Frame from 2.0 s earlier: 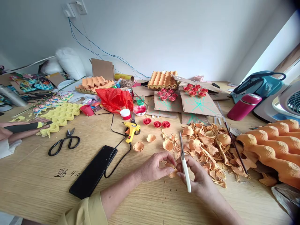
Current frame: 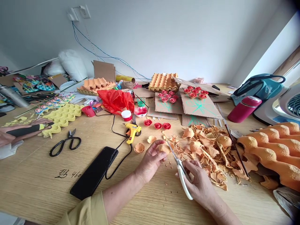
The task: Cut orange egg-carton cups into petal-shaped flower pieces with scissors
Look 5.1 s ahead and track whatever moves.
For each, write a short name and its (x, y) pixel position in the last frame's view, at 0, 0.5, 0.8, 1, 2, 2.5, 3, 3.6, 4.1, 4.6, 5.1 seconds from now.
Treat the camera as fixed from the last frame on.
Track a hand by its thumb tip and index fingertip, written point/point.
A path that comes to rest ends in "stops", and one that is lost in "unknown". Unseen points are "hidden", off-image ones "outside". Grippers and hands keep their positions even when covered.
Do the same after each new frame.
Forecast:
orange egg-carton cup: (164, 149) (164, 149) (164, 150) (164, 151) (167, 154) (166, 154) (167, 154) (167, 152) (166, 150) stops
left hand: (167, 154)/(164, 143) (168, 155)/(165, 144) (169, 156)/(166, 145) (169, 156)/(166, 146) (173, 160)/(168, 150) (173, 161)/(169, 151) (173, 162)/(169, 151) (172, 160)/(168, 147) (169, 157)/(166, 145) stops
right hand: (177, 172)/(185, 180) (177, 173)/(183, 178) (178, 174)/(183, 176) (178, 175)/(183, 176) (176, 180)/(178, 171) (176, 180)/(179, 174) (178, 179)/(181, 177) (177, 179)/(186, 181) (179, 175)/(183, 178) (180, 177)/(185, 177) (179, 178)/(186, 179)

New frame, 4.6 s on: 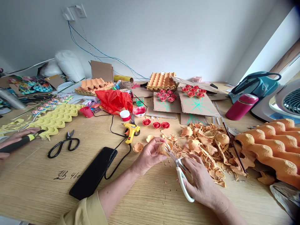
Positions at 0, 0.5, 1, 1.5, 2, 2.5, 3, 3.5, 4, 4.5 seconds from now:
white-handled scissors: (179, 164) (179, 165) (179, 166) (179, 167) (186, 160) (192, 153) (191, 153) (184, 161) (181, 161) (181, 161)
orange egg-carton cup: (164, 149) (163, 148) (163, 149) (164, 150) (171, 160) (177, 165) (174, 164) (168, 152) (167, 150) (166, 150)
left hand: (169, 157)/(165, 143) (168, 157)/(164, 143) (168, 158)/(164, 143) (168, 158)/(164, 144) (177, 171)/(173, 155) (177, 165)/(173, 160) (175, 167)/(174, 167) (169, 153)/(167, 152) (169, 151)/(166, 152) (170, 154)/(166, 154)
right hand: (178, 175)/(183, 176) (178, 177)/(185, 177) (178, 176)/(185, 178) (178, 177)/(185, 180) (181, 168)/(182, 170) (179, 166)/(182, 158) (182, 164)/(185, 160) (184, 166)/(191, 173) (183, 167)/(186, 169) (183, 169)/(185, 166)

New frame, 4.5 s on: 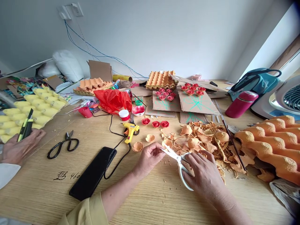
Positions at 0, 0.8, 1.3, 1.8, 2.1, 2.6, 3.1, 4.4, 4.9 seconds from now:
white-handled scissors: (180, 160) (178, 162) (178, 163) (179, 164) (179, 164) (182, 160) (190, 156) (190, 153) (184, 160)
orange egg-carton cup: (165, 149) (167, 155) (166, 154) (165, 152) (165, 151) (168, 155) (173, 169) (173, 161) (164, 150)
left hand: (169, 153)/(165, 153) (170, 156)/(171, 156) (170, 157)/(172, 157) (171, 157)/(171, 157) (171, 157)/(171, 159) (169, 155)/(167, 156) (175, 170)/(170, 168) (178, 173)/(177, 156) (168, 157)/(166, 143)
right hand: (183, 167)/(184, 165) (178, 171)/(182, 167) (178, 172)/(183, 172) (179, 173)/(185, 173) (179, 173)/(185, 174) (181, 166)/(189, 174) (181, 166)/(183, 163) (178, 166)/(182, 161) (179, 164)/(182, 173)

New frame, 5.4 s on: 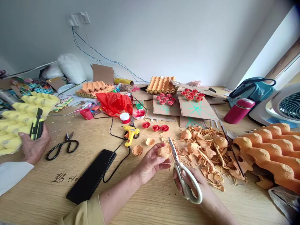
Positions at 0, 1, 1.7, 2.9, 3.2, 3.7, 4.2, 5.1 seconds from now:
white-handled scissors: (179, 167) (176, 167) (176, 169) (177, 170) (177, 170) (184, 158) (187, 156) (182, 164)
orange egg-carton cup: (164, 153) (161, 151) (162, 155) (162, 154) (163, 154) (166, 156) (171, 166) (167, 159)
left hand: (166, 158)/(166, 146) (165, 157)/(162, 145) (169, 162)/(165, 151) (168, 162)/(164, 148) (168, 162)/(165, 148) (170, 164)/(168, 151) (171, 162)/(170, 160) (166, 159)/(168, 150)
right hand: (179, 171)/(174, 180) (174, 175)/(179, 179) (174, 178)/(177, 178) (174, 178)/(181, 183) (175, 178)/(182, 184) (177, 170)/(178, 168) (175, 171)/(178, 160) (184, 167)/(180, 179)

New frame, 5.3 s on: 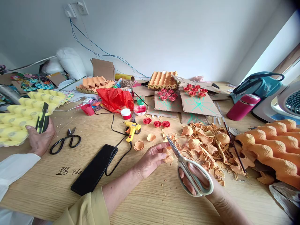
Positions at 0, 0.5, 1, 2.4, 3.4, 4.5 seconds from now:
orange egg-carton cup: (168, 156) (169, 151) (166, 146) (168, 152) (167, 154) (164, 149)
left hand: (168, 155)/(171, 145) (170, 151)/(167, 152) (167, 148)/(164, 149) (172, 154)/(171, 157) (171, 155)/(173, 157) (167, 154)/(167, 156)
right hand: (187, 164)/(181, 178) (181, 164)/(185, 173) (181, 168)/(184, 167) (179, 171)/(182, 166) (177, 174)/(184, 177) (179, 171)/(185, 176)

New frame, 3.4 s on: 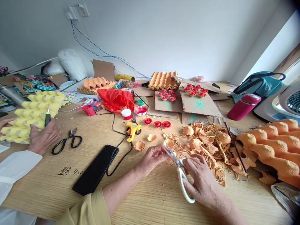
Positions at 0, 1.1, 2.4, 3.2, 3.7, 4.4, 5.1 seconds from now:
white-handled scissors: (179, 164) (179, 164) (186, 155) (188, 155) (188, 154) (178, 160) (176, 162)
orange egg-carton cup: (168, 154) (164, 149) (171, 165) (173, 159) (169, 152) (161, 146) (164, 150)
left hand: (172, 155)/(174, 157) (167, 154)/(167, 156) (179, 177)/(177, 159) (179, 170)/(177, 150) (174, 159)/(171, 145) (167, 152)/(164, 139) (172, 157)/(167, 145)
right hand: (178, 174)/(185, 177) (180, 171)/(186, 176) (177, 168)/(180, 163) (176, 167)/(180, 161) (180, 164)/(182, 161) (177, 170)/(181, 171) (174, 172)/(177, 171)

